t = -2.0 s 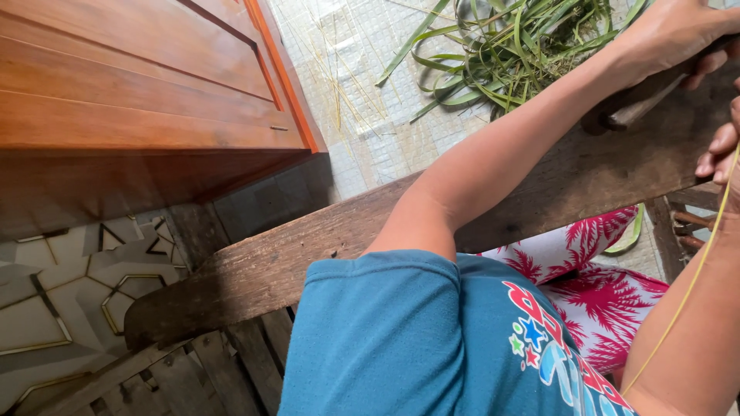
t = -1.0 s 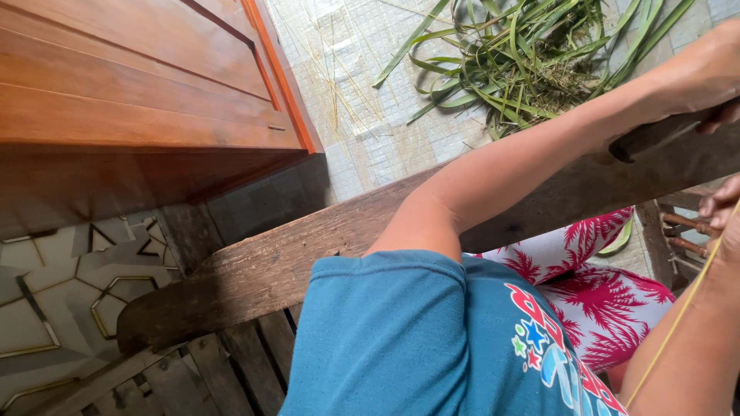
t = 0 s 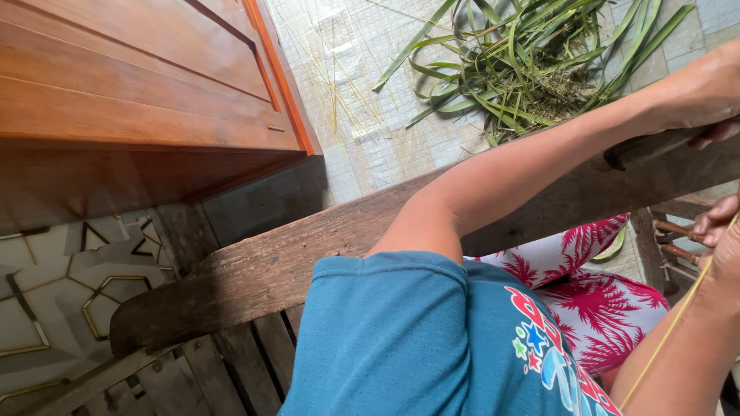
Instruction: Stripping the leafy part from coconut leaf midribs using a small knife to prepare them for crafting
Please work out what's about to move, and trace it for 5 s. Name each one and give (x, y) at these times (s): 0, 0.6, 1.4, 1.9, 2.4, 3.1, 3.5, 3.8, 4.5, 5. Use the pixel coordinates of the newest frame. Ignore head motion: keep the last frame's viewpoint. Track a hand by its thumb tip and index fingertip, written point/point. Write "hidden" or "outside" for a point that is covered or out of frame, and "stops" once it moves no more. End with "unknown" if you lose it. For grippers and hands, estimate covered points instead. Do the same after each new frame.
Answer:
small knife with dark wooden handle: (680, 135) (680, 138) (682, 105) (693, 116) (715, 96) (712, 101) stops
thin yellow coconut leaf midrib: (705, 268) (717, 280) (712, 259) (726, 280) (730, 279) stops
right hand: (702, 221)/(715, 214) (722, 231)/(728, 221) (730, 198)/(727, 182) (727, 251)/(739, 235) outside outside outside outside outside outside

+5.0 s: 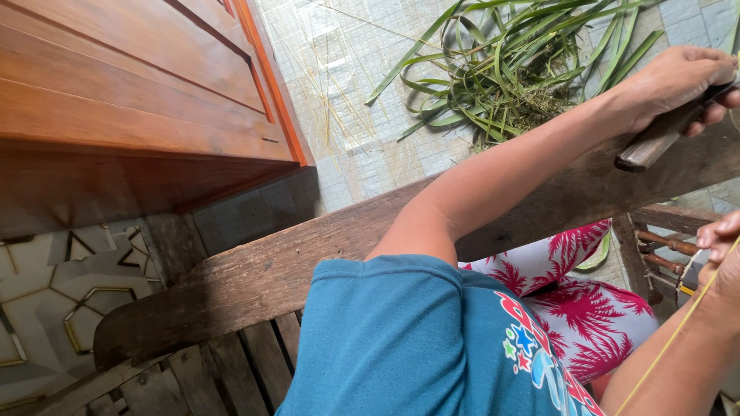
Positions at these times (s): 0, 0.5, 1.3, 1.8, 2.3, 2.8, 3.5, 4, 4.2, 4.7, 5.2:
small knife with dark wooden handle: (684, 117) (692, 113) (681, 102) (679, 89) (672, 58) (647, 29) (698, 81) (720, 101) outside (739, 96) (673, 47)
thin yellow coconut leaf midrib: (710, 282) (703, 249) (694, 243) (737, 236) (724, 248) outside outside outside outside outside outside
left hand: (736, 71)/(734, 86) outside outside outside outside outside outside outside outside outside outside
right hand: (726, 224)/(724, 229) outside/(721, 159) outside outside outside outside outside outside outside outside outside

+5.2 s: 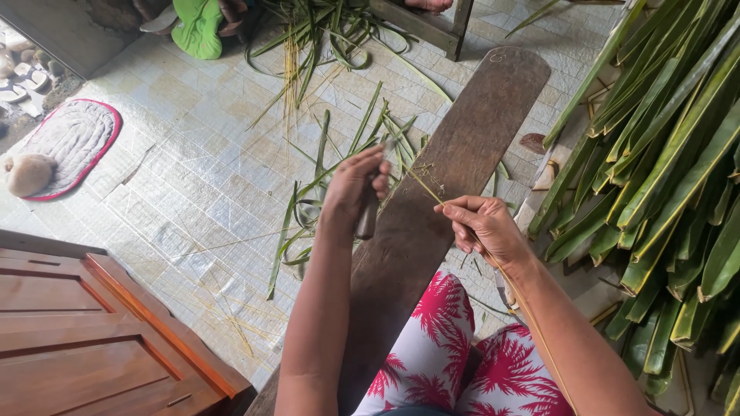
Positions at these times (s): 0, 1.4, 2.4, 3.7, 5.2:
small knife with dark wooden handle: (372, 194) (418, 208) (387, 202) (401, 202) (423, 208)
left hand: (378, 157)/(383, 146) (438, 189)/(447, 182) (407, 173)/(414, 166) (423, 175)/(431, 169) (443, 182)/(455, 166)
right hand: (446, 210)/(442, 208) (458, 192)/(452, 194) (442, 205)/(439, 199) (449, 197)/(446, 192) (461, 182)/(461, 176)

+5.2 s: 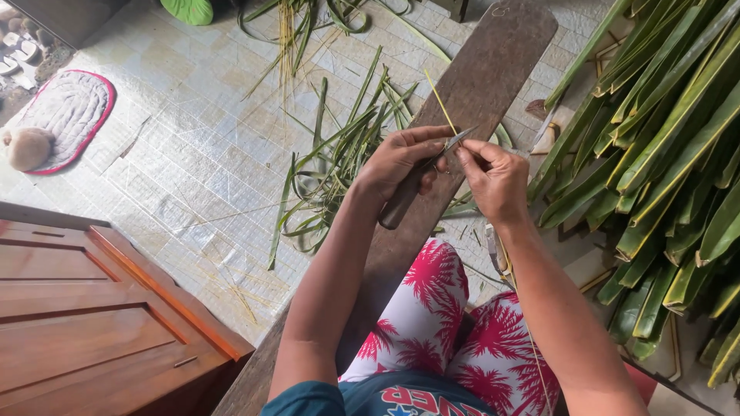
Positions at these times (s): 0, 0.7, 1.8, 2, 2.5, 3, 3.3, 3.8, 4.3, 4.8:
small knife with dark wooden handle: (420, 173) (348, 144) (399, 164) (405, 166) (349, 150) (406, 169) (374, 156) (409, 172) (408, 169) (396, 165)
thin yellow coconut leaf midrib: (499, 237) (480, 213) (494, 220) (494, 222) (485, 216) (475, 193) (470, 204) (489, 223) stops
left hand: (440, 147)/(453, 129) (349, 105)/(353, 91) (421, 142)/(434, 126) (429, 145)/(437, 140) (357, 113)/(365, 98) (427, 145)/(436, 136) (391, 127)/(396, 119) (430, 143)/(439, 134) (428, 143)/(439, 132) (416, 140)/(428, 133)
right hand: (459, 147)/(460, 140) (440, 166)/(436, 161) (450, 161)/(451, 152) (450, 160)/(449, 155) (442, 167)/(443, 157) (448, 162)/(448, 151) (435, 170)/(433, 163) (452, 158)/(452, 148) (453, 161)/(449, 161) (448, 165)/(445, 166)

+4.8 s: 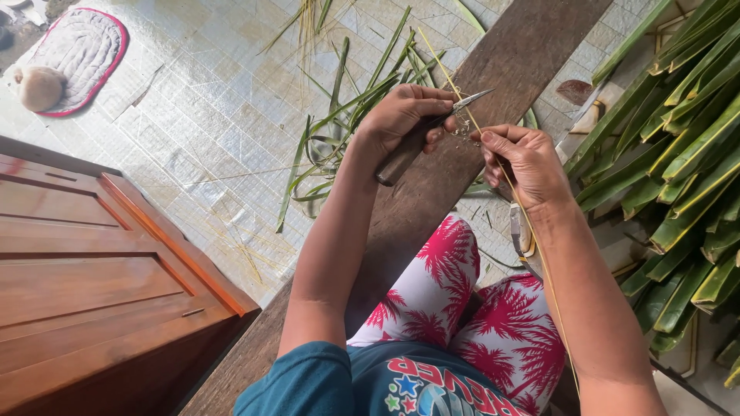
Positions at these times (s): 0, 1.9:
thin yellow coconut leaf midrib: (519, 206) (560, 290)
left hand: (449, 105)/(461, 98) (388, 77)/(403, 69)
right hand: (482, 134)/(477, 136) (548, 204)/(540, 203)

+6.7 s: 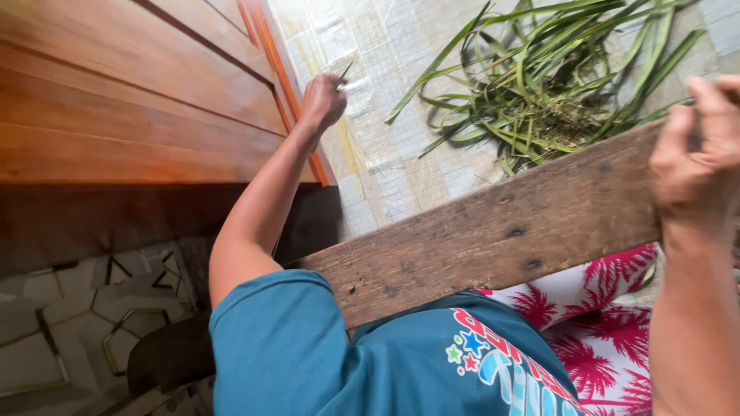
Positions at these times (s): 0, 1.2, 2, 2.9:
small knife with dark wooden handle: (338, 83) (561, 32) (693, 184) (694, 188)
left hand: (333, 96)/(347, 89) outside outside outside
right hand: (680, 104)/(682, 76) outside outside outside

